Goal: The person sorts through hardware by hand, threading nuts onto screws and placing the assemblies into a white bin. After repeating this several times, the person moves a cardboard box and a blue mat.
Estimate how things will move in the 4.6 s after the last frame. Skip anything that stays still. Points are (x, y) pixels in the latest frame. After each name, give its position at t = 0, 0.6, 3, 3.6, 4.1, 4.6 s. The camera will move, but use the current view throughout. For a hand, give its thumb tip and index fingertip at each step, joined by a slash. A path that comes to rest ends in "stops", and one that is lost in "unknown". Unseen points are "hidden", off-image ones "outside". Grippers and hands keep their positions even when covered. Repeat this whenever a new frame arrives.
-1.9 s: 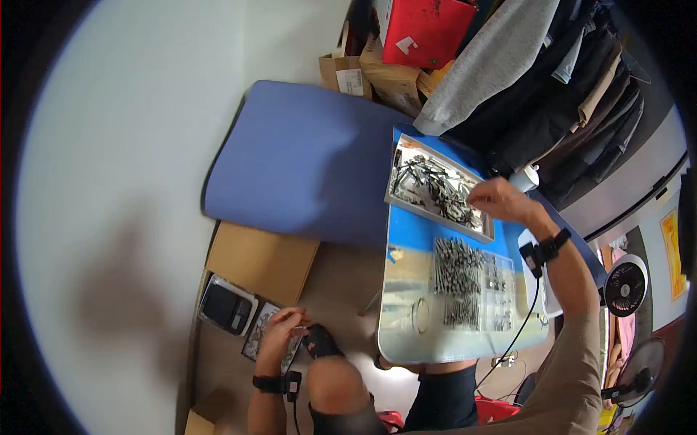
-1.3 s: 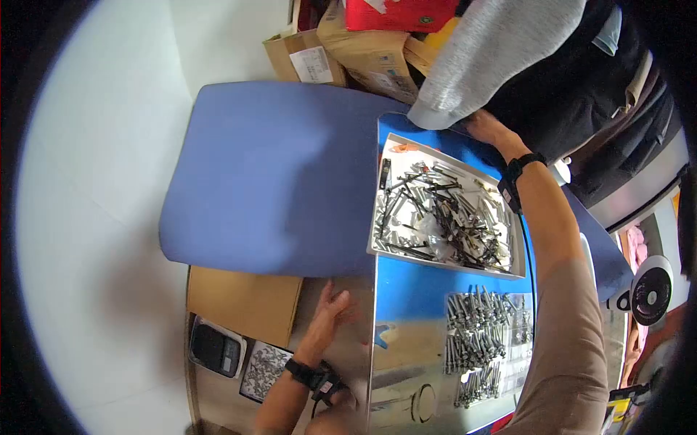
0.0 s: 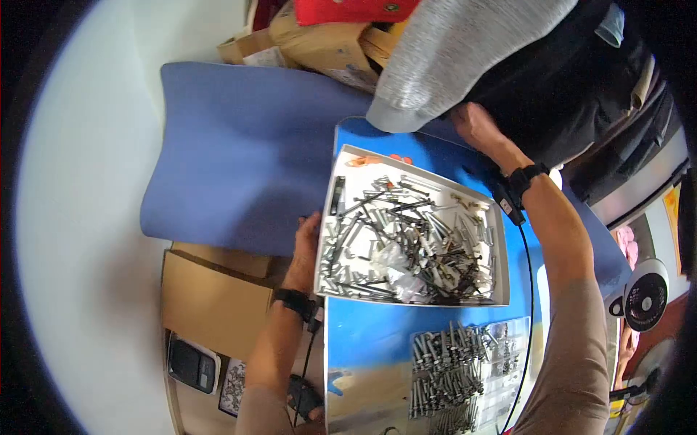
blue foam mat: (261, 158) (257, 150) (460, 126) stops
white ceramic mug lid: hidden hidden hidden hidden (452, 422) (551, 420)
left hand: (314, 212)/(332, 214) (312, 205)/(319, 206) unknown
right hand: (454, 118)/(454, 118) (422, 134)/(426, 107) unknown

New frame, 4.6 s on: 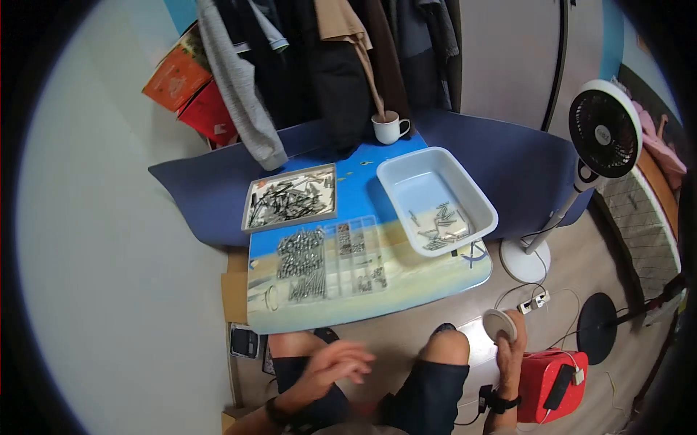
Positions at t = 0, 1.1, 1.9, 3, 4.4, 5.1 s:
white ceramic mug lid: (499, 325) (365, 168) (386, 90) (383, 115) (375, 127) (375, 127)
left hand: (350, 363)/(360, 351) (303, 259)/(325, 240) (326, 290)/(344, 273) (333, 286)/(343, 265) (256, 375)/(261, 360) (242, 421)/(245, 419)
right hand: (500, 336)/(504, 318) (366, 161)/(366, 157) (385, 80)/(384, 77) (375, 122)/(388, 109) (383, 140)/(378, 123) (316, 399)/(309, 391)

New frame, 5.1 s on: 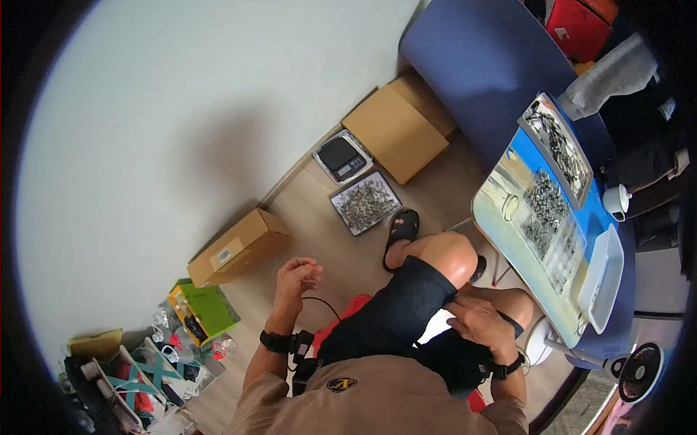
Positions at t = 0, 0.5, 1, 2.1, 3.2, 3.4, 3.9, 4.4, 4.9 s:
left hand: (312, 265)/(314, 263) (406, 253)/(409, 254) (456, 301)/(454, 312) (577, 346)/(582, 350) (576, 307)/(579, 309) (576, 306)/(580, 308) (577, 319)/(580, 319) (590, 301)/(593, 291) (567, 326)/(565, 328)
right hand: (453, 326)/(449, 311) (460, 329)/(458, 324) (468, 353)/(466, 347) (595, 295)/(594, 298) (598, 295)/(596, 294) (602, 292)/(599, 292) (594, 293)/(593, 292) (607, 307)/(610, 302) (575, 335)/(582, 320)

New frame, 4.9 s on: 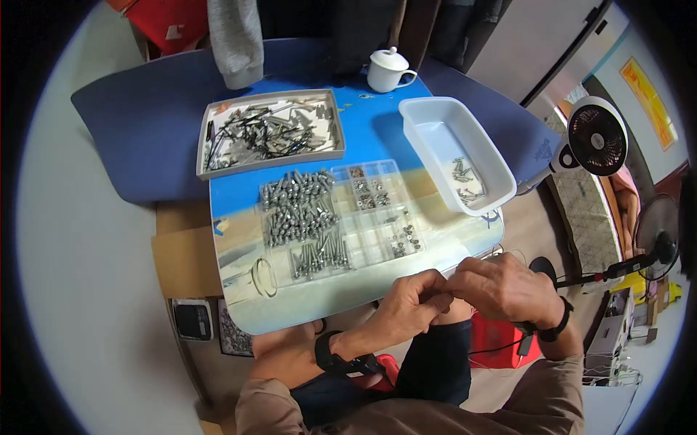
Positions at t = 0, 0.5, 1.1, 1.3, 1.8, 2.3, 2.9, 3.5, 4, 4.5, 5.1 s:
thin silver screw: (439, 276) (428, 288) (465, 282) (466, 277) (463, 270) (463, 267) (464, 262) (450, 249) (417, 226) (408, 225) (416, 228)
left hand: (449, 298)/(450, 297) (429, 294)/(426, 293) (453, 291)/(455, 280) (460, 286)/(459, 277) (458, 276)/(455, 273) (456, 273)/(452, 271) (456, 270)/(454, 266) (447, 259)/(442, 255) (411, 236)/(409, 241) (401, 227)/(395, 238) (410, 229)/(404, 240)
right hand: (470, 298)/(457, 282) (420, 256)/(418, 246) (374, 199)/(371, 196) (372, 199)/(374, 198) (375, 204)/(371, 204) (377, 206)/(374, 203) (376, 208)/(374, 205) (368, 200)/(372, 197) (390, 193)/(392, 194) (423, 211)/(416, 217) (426, 223)/(424, 222)

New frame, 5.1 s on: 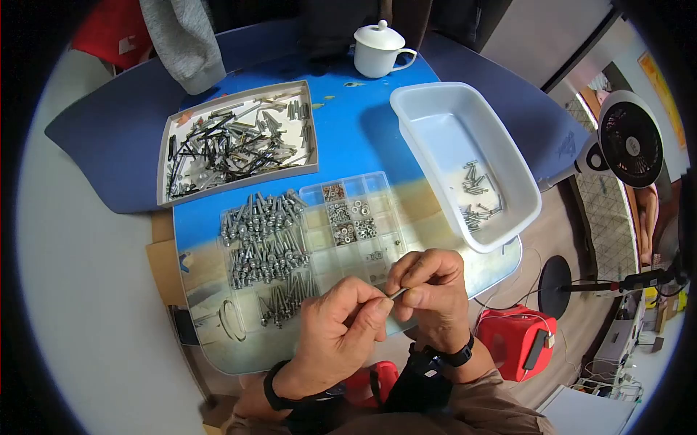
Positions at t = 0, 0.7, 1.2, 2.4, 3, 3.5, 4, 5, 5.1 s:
thin silver screw: (396, 295) (408, 291) (377, 307) (437, 290) (453, 287) (421, 287) (268, 256) (295, 250) (311, 254)
small metal nut: (405, 289) (415, 283) (391, 302) (443, 285) hidden hidden hidden hidden hidden
left hand: (386, 298)/(380, 308) (401, 293)/(396, 308) (364, 308)/(362, 322) (420, 286)/(425, 298) (444, 286)/(442, 296) (404, 292)/(407, 299) (251, 266)/(263, 282) (282, 258)/(289, 273) (298, 264)/(304, 276)
right hand: (410, 292)/(408, 287) (416, 289)/(416, 279) (373, 316)/(365, 304) (440, 291)/(427, 279) (456, 283)/(445, 273) (419, 270)/(413, 257) (385, 244)/(375, 231) (375, 225)/(377, 222) (379, 230)/(384, 223)

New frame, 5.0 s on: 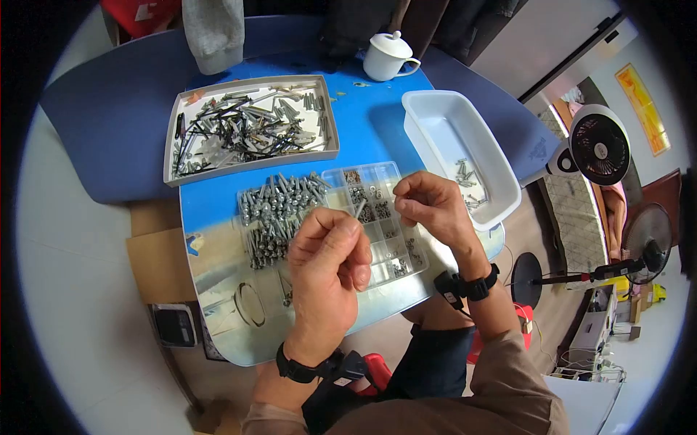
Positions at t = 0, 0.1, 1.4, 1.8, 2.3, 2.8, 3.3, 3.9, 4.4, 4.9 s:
thin silver screw: (359, 211) (372, 215) (445, 253) (443, 254) (438, 250) (432, 257) (417, 288) (436, 285) (430, 278) (424, 273)
small metal nut: hidden (406, 198) (453, 247) (451, 249) (444, 247) (438, 253) hidden hidden hidden hidden
left hand: (347, 218)/(351, 233) (361, 224)/(364, 236) (438, 256)/(437, 266) (436, 255)/(435, 265) (432, 253)/(431, 262) (425, 261)/(421, 269) (411, 279)/(413, 286) (435, 283)/(435, 287) (416, 279)/(412, 288) (415, 280)/(412, 281)
right hand: (398, 203)/(399, 202) (407, 205)/(409, 201) (453, 258)/(451, 247) (451, 256)/(447, 246) (444, 251)/(441, 242) (438, 257)/(434, 256) (451, 281)/(445, 274) (460, 286)/(453, 282) (450, 282)/(442, 278) (448, 256)/(438, 258)

